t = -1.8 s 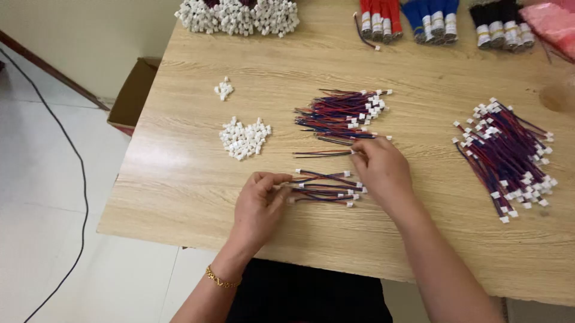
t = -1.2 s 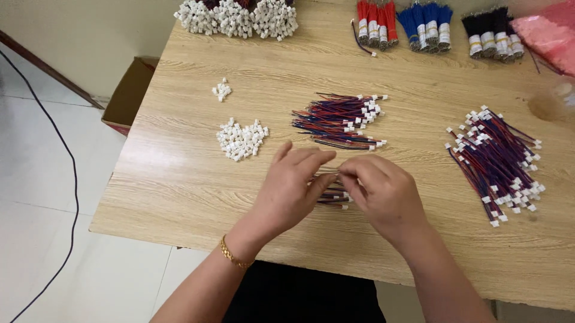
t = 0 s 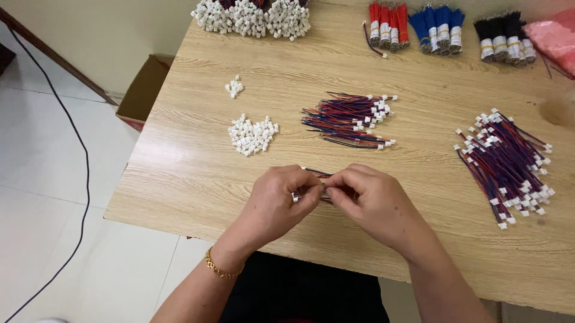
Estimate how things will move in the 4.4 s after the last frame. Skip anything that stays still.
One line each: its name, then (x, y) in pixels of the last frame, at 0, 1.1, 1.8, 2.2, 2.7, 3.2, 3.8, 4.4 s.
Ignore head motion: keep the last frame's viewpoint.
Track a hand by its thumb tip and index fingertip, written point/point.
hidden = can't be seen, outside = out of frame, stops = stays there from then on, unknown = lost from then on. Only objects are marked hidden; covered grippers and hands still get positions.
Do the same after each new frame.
small white connector housing: hidden hidden hidden hidden hidden hidden (301, 168) (311, 182)
left hand: (321, 189)/(321, 192) (318, 179)/(321, 180) (315, 176)/(319, 177) (316, 180)/(320, 180) (278, 138)/(275, 125) (275, 130)/(273, 134) (296, 167)/(306, 160) (303, 179)/(310, 173)
right hand: (329, 191)/(326, 189) (336, 186)/(334, 185) (331, 181)/(330, 176) (331, 184)/(331, 185) (327, 176)/(327, 179) (329, 174)/(327, 177) (325, 183)/(326, 184) (321, 190)/(322, 191)

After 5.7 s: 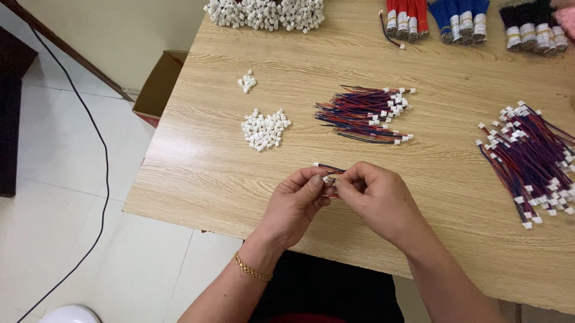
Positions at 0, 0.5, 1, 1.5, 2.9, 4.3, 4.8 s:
red, blue and black wire lead: (338, 180) (336, 180) (333, 179) (332, 181) (327, 182) (341, 172) (342, 148)
small white connector housing: (327, 179) (327, 179) (327, 181) (327, 182) hidden hidden (315, 163)
left hand: (320, 177)/(326, 173) (320, 177)/(327, 172) (322, 179)/(327, 174) (322, 180)/(327, 175) (324, 182)/(328, 179) (324, 177)/(329, 172) (322, 222)/(329, 203)
right hand: (340, 186)/(342, 190) (340, 185)/(342, 191) (341, 187)/(343, 191) (340, 188)/(341, 189) (332, 186)/(331, 187) (334, 180)/(337, 183) (351, 169)/(344, 159)

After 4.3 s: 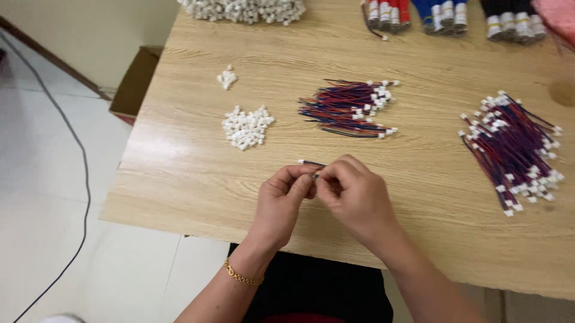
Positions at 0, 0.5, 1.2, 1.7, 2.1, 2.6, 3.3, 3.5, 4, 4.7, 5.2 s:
red, blue and black wire lead: (318, 177) (320, 149) (332, 148) (332, 148) (332, 148) hidden hidden hidden hidden hidden hidden
red, blue and black wire lead: hidden (352, 134) (352, 134) (352, 133) (351, 134) (356, 150) (371, 132) (379, 129) (383, 120) (369, 125) (337, 136)
left hand: (309, 174)/(314, 170) (304, 226)/(311, 206) (285, 82)/(292, 85) outside (332, 185)/(343, 181) (357, 159)/(359, 138) (341, 136)/(344, 137) (354, 132)/(357, 132) (345, 130)/(355, 128) (328, 132)/(328, 136) (335, 139)/(336, 140)
right hand: (319, 178)/(322, 180) (336, 165)/(329, 155) (391, 144)/(390, 138) (383, 143)/(386, 134) (376, 142)/(382, 140) (362, 156)/(362, 149) (406, 133)/(407, 130) (405, 134)/(404, 128) (423, 126)/(425, 116) (407, 129)/(412, 119) (346, 141)/(338, 141)

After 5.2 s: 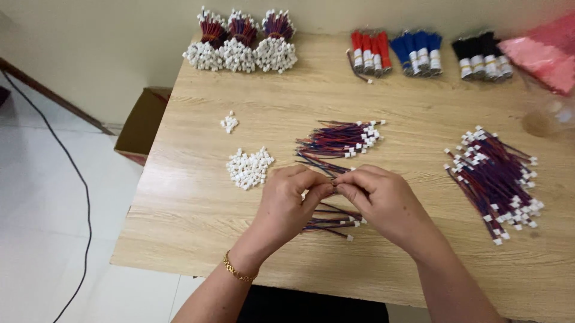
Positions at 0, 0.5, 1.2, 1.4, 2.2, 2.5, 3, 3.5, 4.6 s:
red, blue and black wire lead: (334, 182) (341, 174) (336, 170) (333, 177) (332, 173) (332, 173) (334, 175) (336, 179) (335, 183)
small white connector housing: hidden hidden hidden hidden hidden hidden (322, 174) (325, 178) (331, 184)
left hand: (333, 184)/(334, 184) (332, 175)/(334, 171) (328, 172)/(329, 167) (325, 178)/(327, 172) (277, 158)/(276, 156) (310, 169)/(313, 161) (319, 176)/(321, 169) (322, 180)/(323, 172) (330, 184)/(331, 176)
right hand: (342, 184)/(335, 183) (349, 178)/(346, 178) (341, 174)/(337, 169) (339, 181)/(338, 179) (337, 176)/(335, 175) (337, 175)/(336, 174) (338, 182)/(339, 182) stops

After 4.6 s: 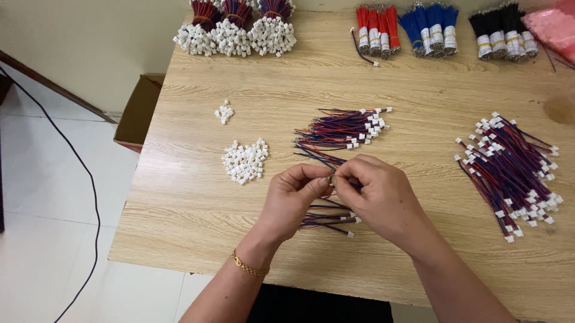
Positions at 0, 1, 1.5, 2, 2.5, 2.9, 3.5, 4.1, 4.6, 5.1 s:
red, blue and black wire lead: hidden hidden hidden hidden (326, 175) (337, 173) (355, 175) (385, 155) (353, 189) (331, 177)
small white connector housing: (330, 179) (324, 175) (326, 176) (303, 189) hidden hidden hidden hidden hidden hidden
left hand: (328, 179)/(329, 171) (320, 176)/(323, 170) (323, 178)/(325, 172) (296, 196)/(299, 190) (310, 205)/(308, 194) (307, 214)/(309, 205) (329, 198)/(333, 186) (308, 166)/(313, 157) (343, 196)/(352, 189) (328, 180)/(332, 182)
right hand: (336, 178)/(337, 183) (336, 179)/(337, 182) (336, 178)/(338, 182) (370, 182)/(370, 174) (350, 184)/(345, 179) (364, 184)/(365, 173) (377, 182)/(379, 170) (408, 168)/(417, 157) (356, 194)/(356, 196) (339, 184)/(335, 167)

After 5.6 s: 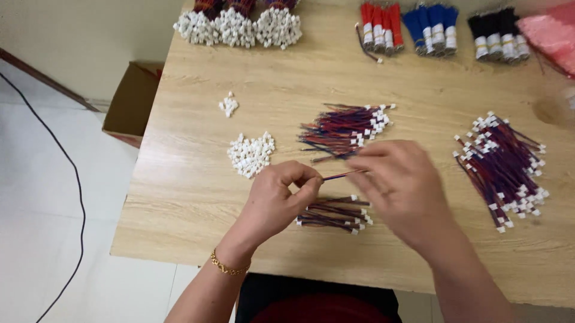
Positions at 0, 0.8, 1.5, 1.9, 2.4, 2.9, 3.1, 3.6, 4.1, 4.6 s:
red, blue and black wire lead: (341, 175) (321, 178) (313, 179) (305, 201) (316, 161) (315, 158) (313, 159) (309, 170) (309, 176) (307, 177)
left hand: (318, 182)/(322, 184) (309, 179)/(314, 178) (303, 178)/(306, 185) (294, 198)/(296, 202) (271, 136)/(267, 130) (271, 135)/(268, 135) (270, 136)/(267, 135) (292, 167)/(299, 162) (291, 170)/(298, 166) (293, 171)/(301, 170)
right hand: (353, 174)/(350, 162) (329, 184)/(330, 186) (322, 180)/(320, 174) (312, 199)/(314, 204) (320, 166)/(319, 168) (317, 158)/(317, 161) (315, 161)/(316, 163) (309, 174)/(314, 175) stops

